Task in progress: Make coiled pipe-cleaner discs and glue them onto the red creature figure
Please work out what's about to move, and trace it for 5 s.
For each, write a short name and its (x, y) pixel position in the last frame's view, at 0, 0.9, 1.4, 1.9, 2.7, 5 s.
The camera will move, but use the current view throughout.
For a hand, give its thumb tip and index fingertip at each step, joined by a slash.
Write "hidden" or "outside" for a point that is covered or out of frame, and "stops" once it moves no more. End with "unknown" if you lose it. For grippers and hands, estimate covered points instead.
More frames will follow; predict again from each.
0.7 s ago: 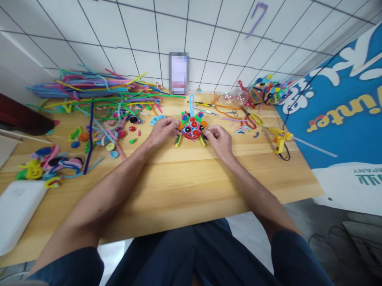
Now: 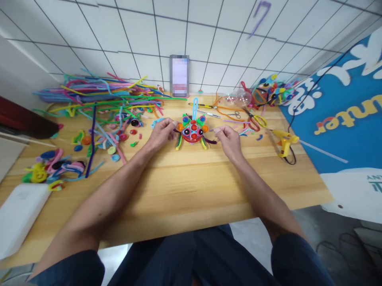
red pipe-cleaner creature figure: (193, 132) (193, 123) stops
left hand: (179, 120)/(174, 127) (207, 139)/(197, 148) (210, 137)/(201, 134) (205, 130)/(200, 132) (191, 120)/(186, 123) (225, 212)/(224, 159)
right hand: (216, 129)/(216, 134) (198, 138)/(196, 139) (212, 120)/(211, 136) (202, 133)/(202, 126) (217, 122)/(210, 130) (229, 174)/(199, 148)

